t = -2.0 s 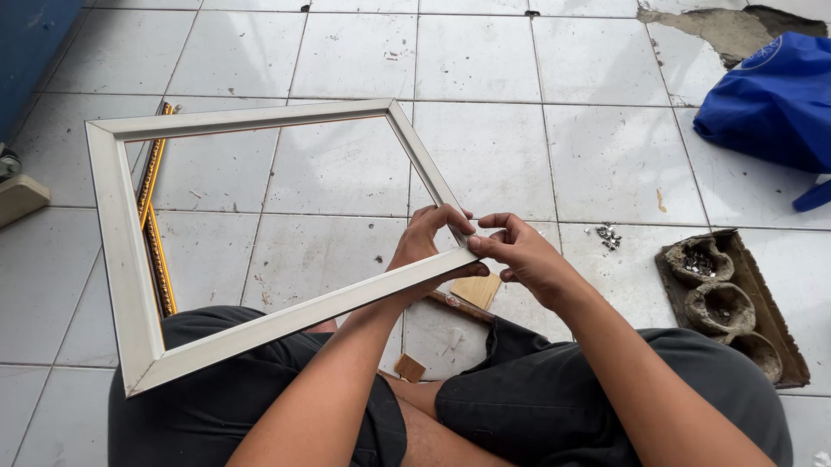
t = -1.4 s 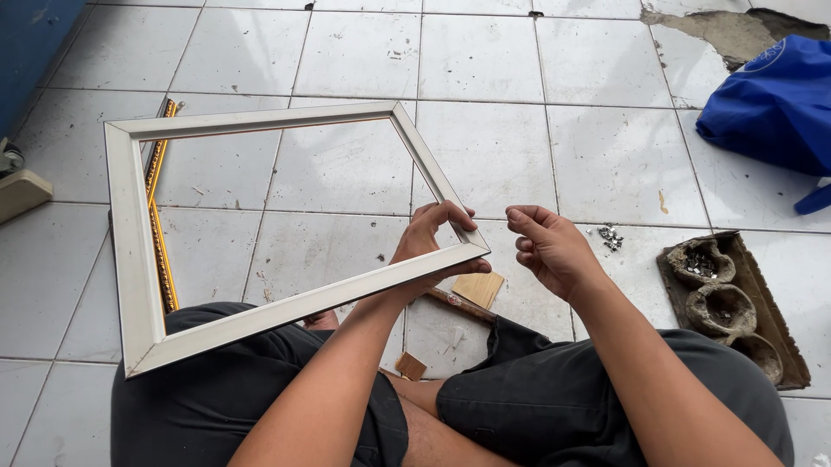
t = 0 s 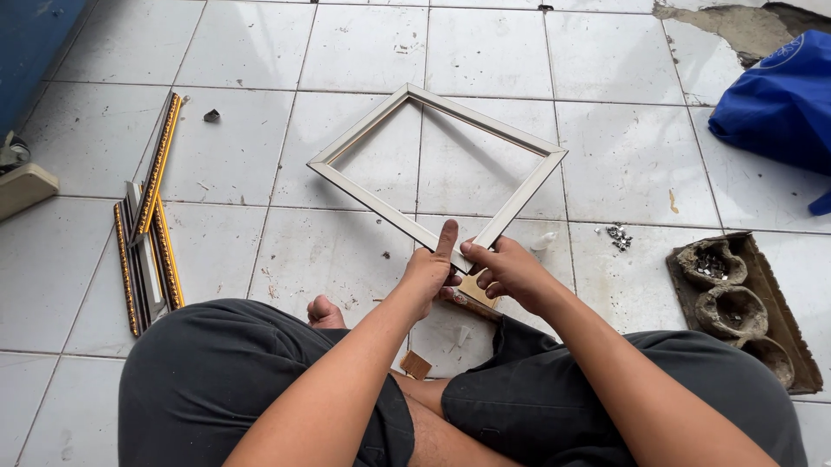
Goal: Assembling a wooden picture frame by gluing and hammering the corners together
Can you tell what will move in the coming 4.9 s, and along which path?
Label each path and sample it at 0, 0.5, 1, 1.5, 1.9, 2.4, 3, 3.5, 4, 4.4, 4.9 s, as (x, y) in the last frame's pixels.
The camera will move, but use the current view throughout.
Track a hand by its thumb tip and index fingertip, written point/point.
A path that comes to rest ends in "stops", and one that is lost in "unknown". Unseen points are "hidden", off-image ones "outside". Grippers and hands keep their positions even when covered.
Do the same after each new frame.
white wooden picture frame: (438, 171) (430, 148) stops
left hand: (454, 220)/(456, 263) (453, 249)/(444, 245) (377, 245)/(380, 208) (315, 277)/(298, 223) (327, 290)/(315, 238) (333, 309)/(330, 278) (321, 329)/(322, 306) (320, 322)/(327, 300) (371, 310)/(380, 279) (414, 280)/(413, 241) (422, 285)/(424, 233)
right hand: (467, 249)/(471, 257) (475, 255)/(471, 240) (582, 291)/(580, 291) (650, 309)/(660, 314) (669, 316)/(679, 324) (680, 325)/(684, 328) (674, 318)/(679, 317) (665, 318)/(673, 320) (627, 292)/(636, 295) (611, 261)/(607, 261) (605, 238)/(600, 228)

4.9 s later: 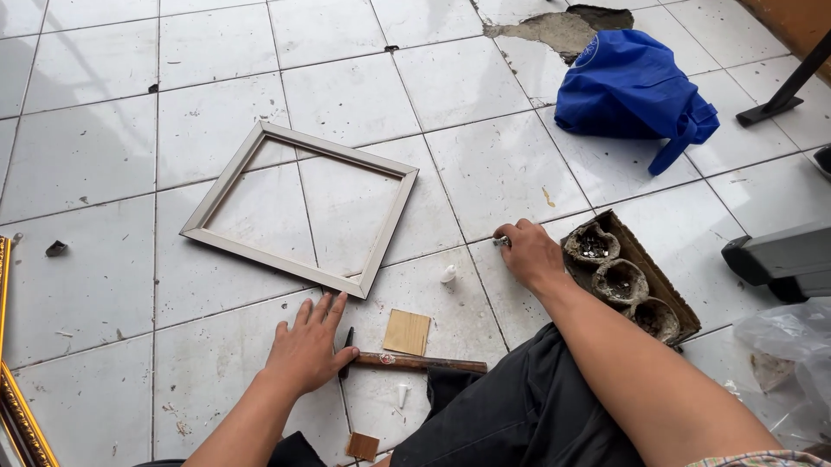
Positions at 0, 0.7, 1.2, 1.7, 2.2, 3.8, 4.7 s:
small metal V-nail: hidden hidden hidden (431, 226) (345, 251) (340, 264) (340, 264)
left hand: (353, 348)/(340, 294) (348, 318)/(330, 284) (344, 322)/(324, 284) (345, 325)/(330, 284) (357, 320)/(338, 276) (366, 321)/(343, 279) (367, 322)/(344, 279)
right hand: (505, 245)/(498, 237) (507, 235)/(504, 232) (496, 232)/(496, 237) (437, 228)/(430, 219) (348, 252)/(347, 245) (341, 263)/(341, 258) (341, 267)/(338, 259)

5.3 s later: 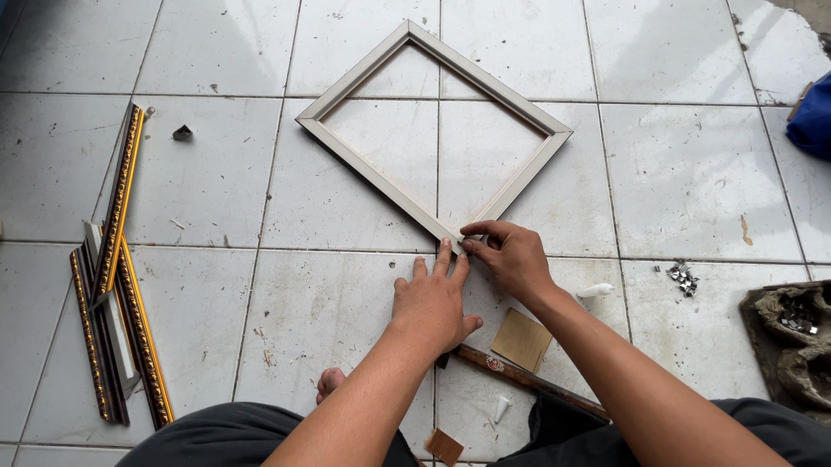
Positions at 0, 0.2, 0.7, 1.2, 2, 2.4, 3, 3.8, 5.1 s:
hammer with wooden handle: (517, 375) (517, 375) (517, 375) (497, 361) (521, 285) (509, 268) (499, 274) (495, 282) (501, 273)
left hand: (476, 319)/(460, 259) (475, 319)/(459, 258) (472, 328)/(462, 266) (459, 338)/(448, 278) (462, 321)/(455, 270) stops
right hand: (466, 245)/(464, 232) (476, 239)/(476, 225) (495, 336)/(495, 318) (521, 392)/(526, 369) (529, 322)/(537, 291) (523, 305)/(522, 272) (518, 312)/(501, 263) (511, 316)/(493, 267) (508, 309)/(494, 259)

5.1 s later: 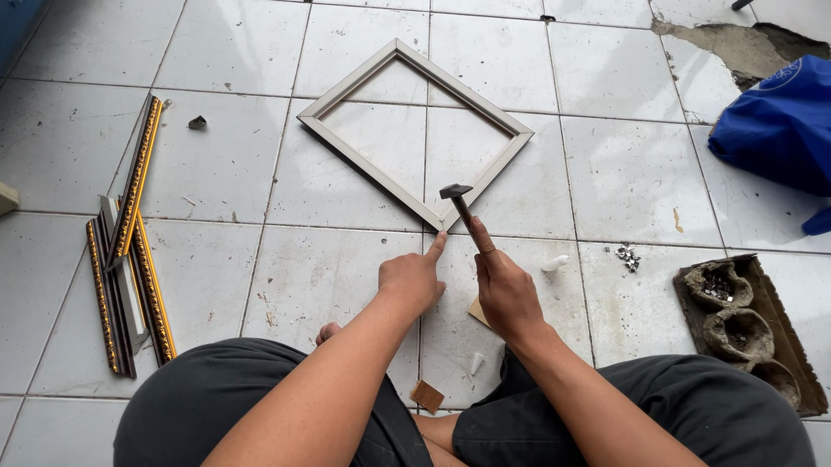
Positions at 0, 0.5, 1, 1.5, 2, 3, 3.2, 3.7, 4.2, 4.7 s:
hammer with wooden handle: (473, 226) (463, 241) (484, 268) (478, 273) stops
small metal V-nail: hidden hidden hidden hidden hidden hidden hidden hidden (582, 208) (463, 175)
left hand: (438, 282)/(435, 238) (438, 282)/(435, 237) (439, 283)/(436, 236) (432, 285)/(431, 228) (422, 284)/(418, 226) (425, 287)/(417, 226) (426, 285)/(418, 225) (427, 286)/(419, 229) (429, 285)/(422, 230) (438, 287)/(429, 234)
right hand: (478, 261)/(467, 219) (476, 266)/(461, 226) (481, 273)/(494, 269) (653, 192)/(659, 229) (609, 248)/(603, 239) (605, 236)/(612, 242) (612, 233)/(613, 237) (581, 223)/(590, 223) (590, 203)/(591, 214) (474, 178)/(469, 169)

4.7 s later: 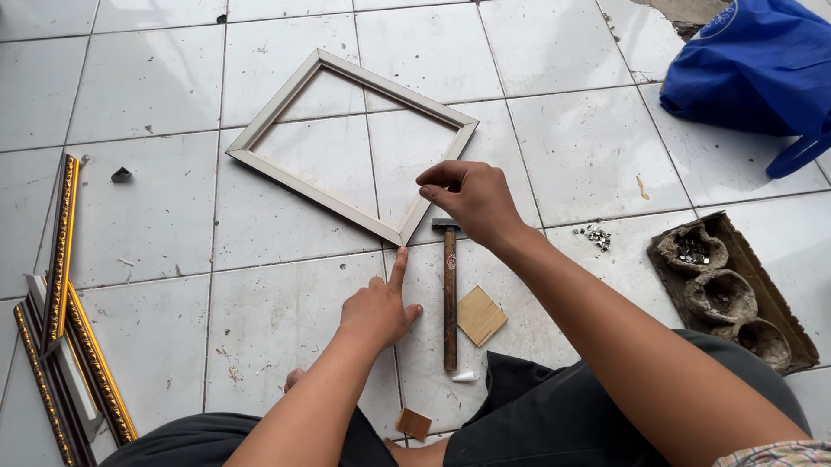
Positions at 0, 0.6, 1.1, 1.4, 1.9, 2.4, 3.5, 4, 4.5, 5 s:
hammer with wooden handle: (449, 285) (449, 285) (449, 285) (449, 285) (449, 285) (451, 298) (434, 278) (436, 275) (433, 284) (432, 284)
small metal V-nail: (419, 187) (400, 232) (404, 233) (404, 232) (405, 233) (407, 242) (407, 242) (407, 242) hidden hidden
right hand: (429, 192)/(422, 182) (413, 235)/(396, 228) (409, 233)/(397, 199) (409, 234)/(399, 199) (411, 231)/(402, 194) (438, 278)/(471, 271) (464, 305)/(442, 260) (461, 302)/(440, 258) (461, 306)/(436, 264) (461, 307)/(436, 266)

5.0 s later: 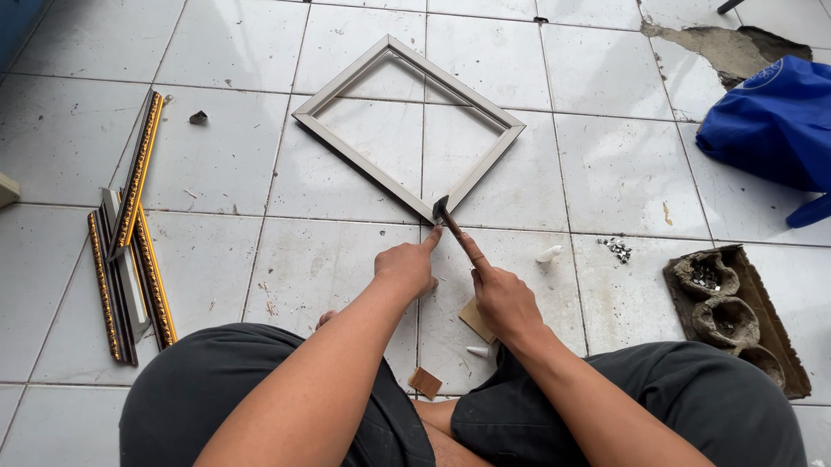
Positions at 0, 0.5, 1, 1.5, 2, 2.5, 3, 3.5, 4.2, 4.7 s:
white wooden picture frame: (410, 125) (410, 125) (410, 125) (410, 125) (410, 125) (410, 125) (399, 134) (394, 145) (432, 135) (442, 139)
hammer with wooden handle: (461, 239) (464, 236) (461, 238) (461, 238) (458, 233) (486, 242) (475, 273) (431, 270) (450, 281) (432, 294)
left hand: (433, 280)/(434, 232) (433, 281)/(435, 232) (433, 280)/(434, 232) (433, 281)/(434, 232) (433, 280)/(434, 232) (439, 271)/(429, 232) (419, 242)/(402, 209) (380, 228)/(394, 218) (434, 249)/(429, 234) (389, 290)/(394, 278)
right hand: (479, 272)/(463, 232) (479, 271)/(465, 230) (475, 272)/(460, 231) (477, 270)/(464, 228) (476, 268)/(464, 225) (477, 265)/(487, 266) (464, 290)/(489, 268) (451, 285)/(443, 266) (484, 220)/(466, 230) (471, 230)/(458, 243)

